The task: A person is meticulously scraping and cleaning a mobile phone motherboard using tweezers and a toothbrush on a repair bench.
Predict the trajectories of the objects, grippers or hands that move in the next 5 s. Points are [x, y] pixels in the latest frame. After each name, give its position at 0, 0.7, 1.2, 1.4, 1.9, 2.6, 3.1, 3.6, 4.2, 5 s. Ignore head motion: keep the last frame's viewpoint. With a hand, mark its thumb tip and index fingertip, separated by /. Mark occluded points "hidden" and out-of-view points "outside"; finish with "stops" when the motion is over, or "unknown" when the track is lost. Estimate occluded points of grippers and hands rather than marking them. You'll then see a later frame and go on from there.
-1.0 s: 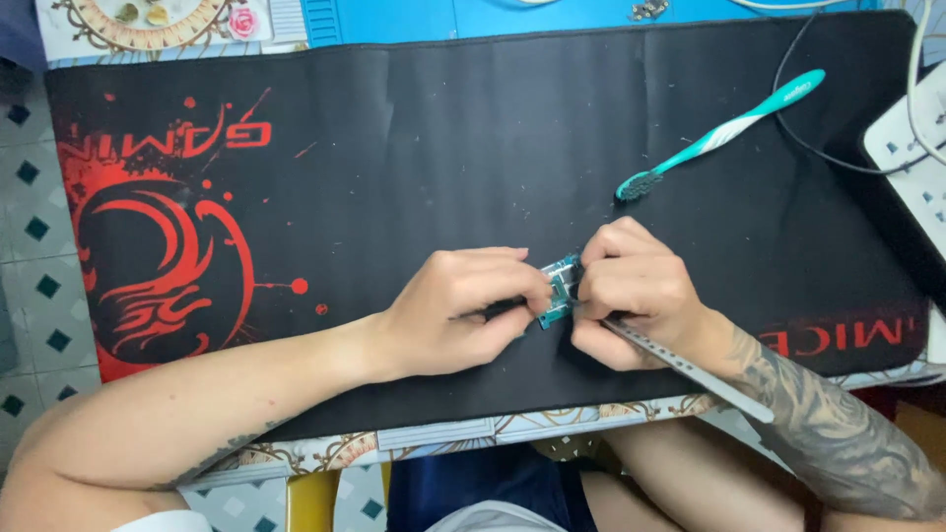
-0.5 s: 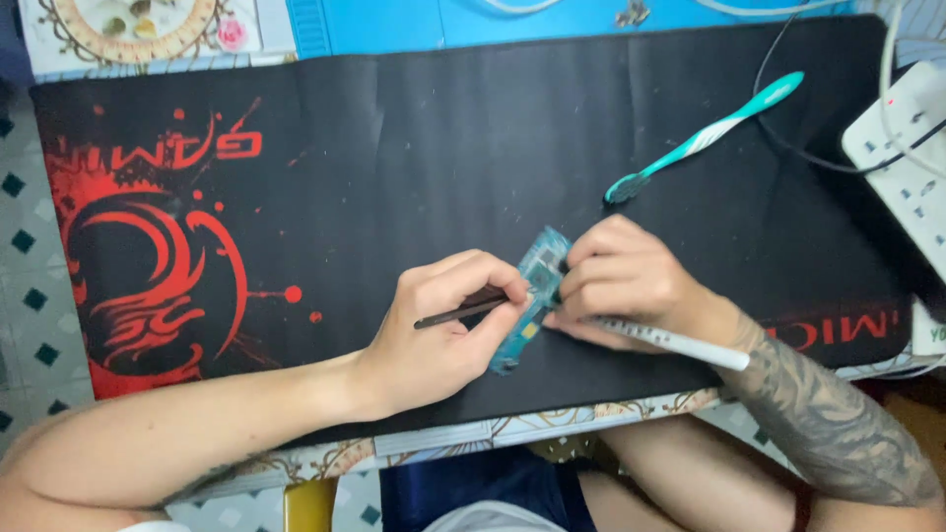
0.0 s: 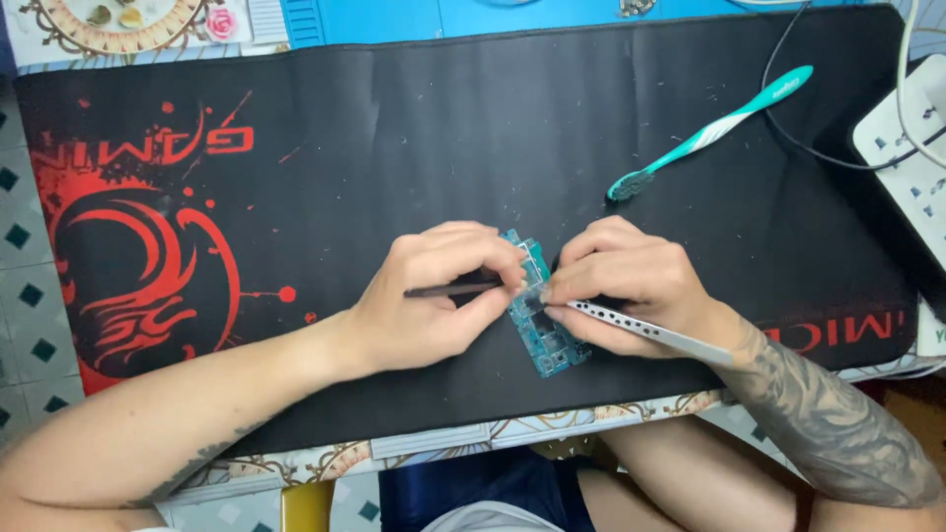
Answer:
blue-green phone motherboard: [538, 306] [543, 305] [564, 298] [566, 298] [560, 307] [572, 292] stops
silver perforated tweezers: [639, 328] [635, 322] [648, 294] [678, 266] [664, 296] [672, 224] [665, 244] [682, 254] [672, 259] [676, 259]
black tweezers: [455, 288] [469, 279] [475, 276] [476, 275] [476, 282] [483, 284] [479, 290] [478, 311] stops
left hand: [515, 283]/[517, 294] [511, 277]/[512, 287] [536, 273]/[520, 285] [536, 272]/[521, 282] [528, 282]/[533, 284] [552, 295]/[545, 290] [551, 313]/[537, 295] [553, 302]/[554, 301] stops
right hand: [547, 305]/[550, 298] [541, 301]/[571, 310] [565, 291]/[578, 302] [577, 274]/[588, 281] [570, 277]/[572, 288] [577, 235]/[578, 226] [576, 262]/[582, 247] [598, 279]/[652, 270] [593, 284]/[642, 277] [598, 280]/[644, 275]

